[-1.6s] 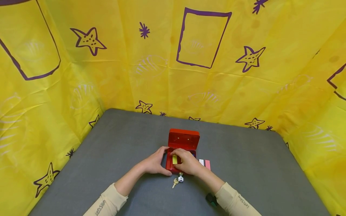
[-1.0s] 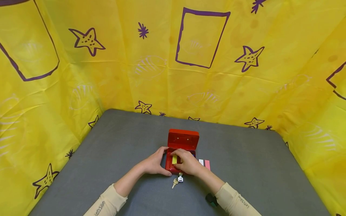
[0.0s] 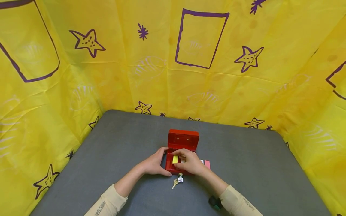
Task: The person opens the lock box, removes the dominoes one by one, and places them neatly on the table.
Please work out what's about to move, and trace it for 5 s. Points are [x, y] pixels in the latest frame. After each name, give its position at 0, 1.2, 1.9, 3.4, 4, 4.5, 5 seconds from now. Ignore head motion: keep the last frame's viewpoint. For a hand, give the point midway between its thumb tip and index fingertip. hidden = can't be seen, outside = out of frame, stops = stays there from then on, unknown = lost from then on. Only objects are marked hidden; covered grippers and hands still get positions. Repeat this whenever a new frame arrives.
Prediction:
yellow domino: [175, 159] [185, 158] [198, 157] [214, 165] stops
right hand: [171, 161] [183, 158] [196, 158] [211, 167] [211, 168] [211, 167] [213, 164]

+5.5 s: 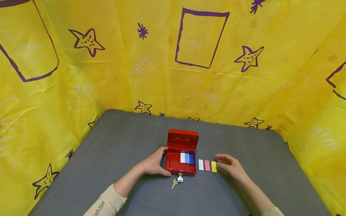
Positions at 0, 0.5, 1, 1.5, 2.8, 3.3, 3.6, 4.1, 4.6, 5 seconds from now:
white domino: [183, 158] [183, 158] [183, 158] [183, 158] [183, 158] [183, 158] [182, 159] [179, 161] [176, 162] [174, 163]
right hand: [215, 161] [212, 158] [203, 156] [193, 155] [178, 159] [177, 160] [176, 162] [173, 164] [171, 165] [169, 165]

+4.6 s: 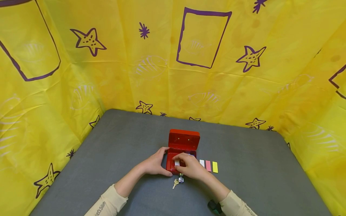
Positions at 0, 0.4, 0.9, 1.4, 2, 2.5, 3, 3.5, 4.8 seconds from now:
white domino: [177, 163] [175, 163] [174, 162] [174, 162] [174, 161] [174, 162] [174, 162] [174, 161] [182, 157]
right hand: [172, 165] [171, 165] [170, 165] [169, 164] [169, 164] [169, 164] [169, 164] [170, 163] [181, 158]

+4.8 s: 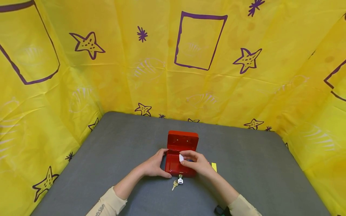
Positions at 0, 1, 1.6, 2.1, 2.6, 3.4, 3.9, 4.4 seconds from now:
white domino: [181, 158] [196, 159] [205, 160] [212, 162] [219, 164] [220, 168] stops
right hand: [179, 159] [194, 159] [203, 161] [210, 163] [218, 165] [217, 169] stops

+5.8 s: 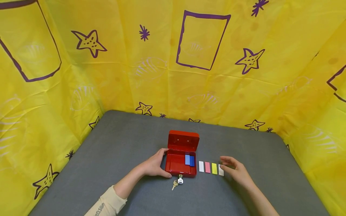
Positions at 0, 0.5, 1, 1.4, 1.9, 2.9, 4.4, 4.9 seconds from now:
light blue domino: [188, 160] [188, 160] [188, 160] [188, 160] [188, 160] hidden [176, 164] [176, 163]
right hand: [219, 163] [213, 160] [203, 157] [193, 156] [186, 159] [180, 161] [171, 165] [172, 163]

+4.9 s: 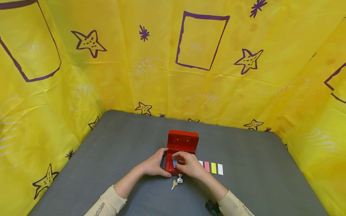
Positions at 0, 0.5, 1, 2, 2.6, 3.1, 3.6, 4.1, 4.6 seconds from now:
light blue domino: [175, 163] [175, 162] [175, 162] [176, 162] [176, 160] [177, 157] [178, 156] [180, 155] [183, 155]
right hand: [172, 163] [171, 164] [171, 164] [171, 163] [172, 161] [174, 158] [176, 156] [179, 155] [182, 155]

